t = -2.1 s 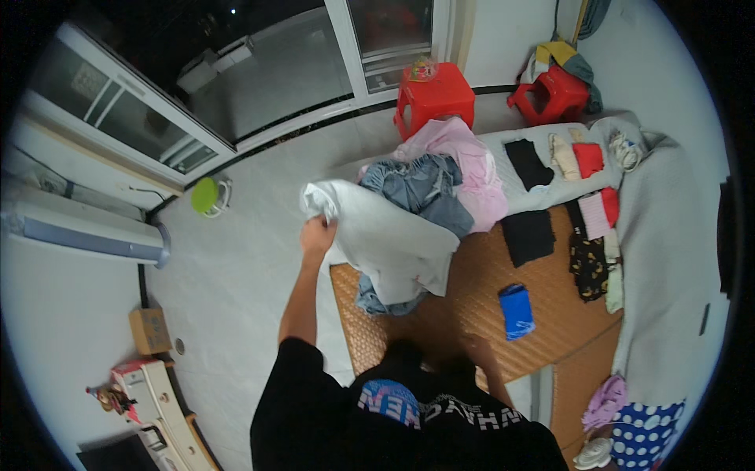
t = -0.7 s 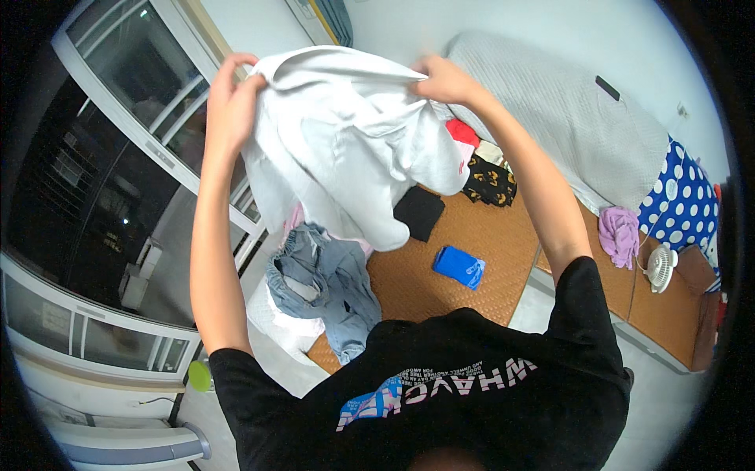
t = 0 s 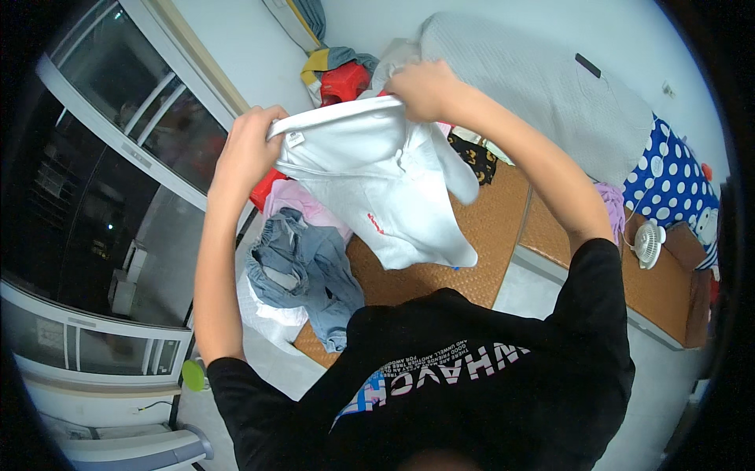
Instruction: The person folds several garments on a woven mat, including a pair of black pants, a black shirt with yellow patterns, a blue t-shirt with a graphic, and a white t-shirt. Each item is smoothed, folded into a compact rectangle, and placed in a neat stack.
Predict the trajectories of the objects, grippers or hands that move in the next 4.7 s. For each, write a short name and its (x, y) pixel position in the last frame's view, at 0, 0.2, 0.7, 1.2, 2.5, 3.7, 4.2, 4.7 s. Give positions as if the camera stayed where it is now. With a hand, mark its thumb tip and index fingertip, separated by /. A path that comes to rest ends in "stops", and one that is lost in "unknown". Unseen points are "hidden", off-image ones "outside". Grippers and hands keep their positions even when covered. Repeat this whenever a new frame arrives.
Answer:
white collared t-shirt with red logo: (380, 177) (378, 194) (365, 211) (359, 248) (363, 214) (385, 264) (409, 295) (407, 289)
left hand: (277, 138)/(285, 123) (277, 165)/(292, 155) (307, 186)/(310, 172) (313, 235)/(328, 224) (299, 215)/(293, 197) (326, 272)/(344, 268) (377, 330)/(370, 325) (370, 298)/(363, 298)
right hand: (413, 101)/(400, 91) (438, 129)/(420, 121) (403, 190)/(425, 178) (388, 224)/(383, 194) (418, 164)/(408, 148) (444, 225)/(434, 223) (457, 293)/(452, 291) (451, 279)/(449, 275)

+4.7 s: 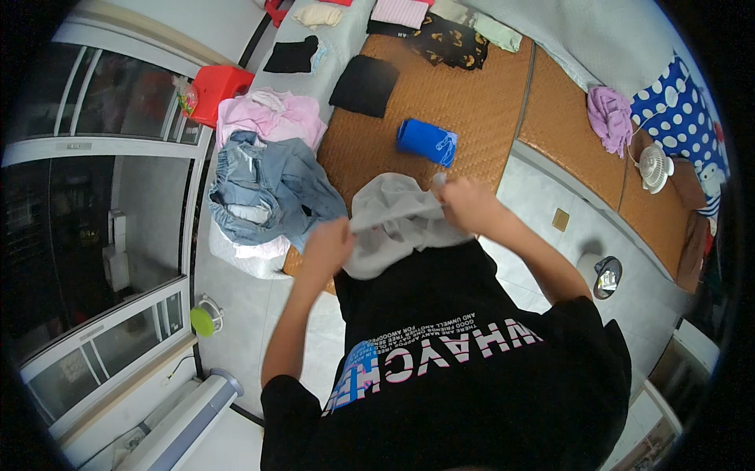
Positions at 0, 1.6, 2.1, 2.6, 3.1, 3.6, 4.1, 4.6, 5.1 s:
white collared t-shirt with red logo: (395, 218) (396, 213) (400, 212) (349, 152) (337, 150) (350, 174) (360, 172) (359, 176) (363, 162)
left hand: (351, 233)/(343, 233) (334, 286)/(342, 271) (347, 279)/(350, 258) (265, 156)/(263, 144) (245, 172)/(262, 152) (266, 203)/(271, 198) (288, 205)/(281, 203) (289, 177)/(287, 171) (281, 182)/(291, 171)
right hand: (448, 205)/(445, 199) (476, 237)/(455, 233) (469, 233)/(452, 217) (408, 91)/(401, 85) (392, 105)/(377, 103) (412, 138)/(413, 129) (413, 116)/(403, 105) (414, 120)/(390, 107) (412, 115)/(398, 111)

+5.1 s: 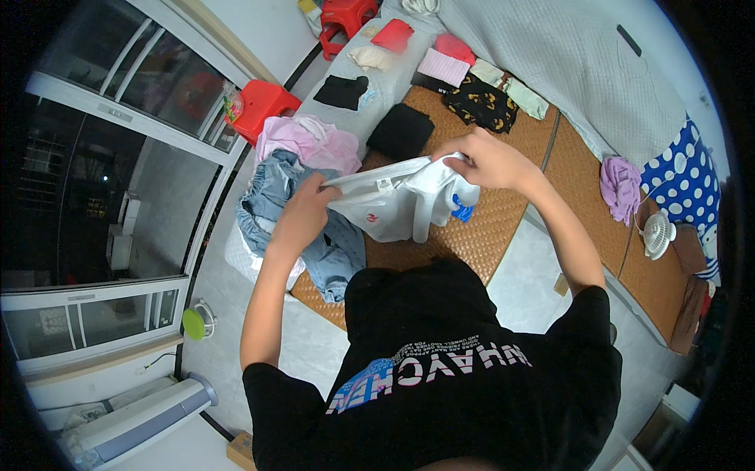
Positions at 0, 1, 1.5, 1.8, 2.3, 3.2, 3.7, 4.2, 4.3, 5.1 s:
white collared t-shirt with red logo: (399, 200) (407, 243) (385, 217) (402, 224) (410, 226) (418, 208) (418, 208) (418, 208) (418, 208) (406, 223)
folded blue t-shirt with graphic: (464, 210) (464, 210) (464, 210) (464, 210) (464, 210) (471, 185) (481, 181) (493, 164) (490, 146) (478, 136)
left hand: (324, 203)/(336, 195) (327, 284)/(320, 265) (323, 209)/(320, 195) (373, 204)/(367, 189) (391, 230)/(382, 217) (446, 210)/(445, 194) (417, 211)/(417, 194) (420, 217)/(419, 202) (421, 215)/(421, 199) (367, 192)/(362, 192)
right hand: (451, 165)/(440, 160) (496, 217)/(494, 208) (410, 155)/(403, 144) (430, 170)/(432, 160) (454, 222)/(463, 198) (486, 216)/(501, 197) (483, 211)/(488, 210) (518, 184)/(519, 176) (515, 166)/(516, 156) (392, 179)/(393, 177)

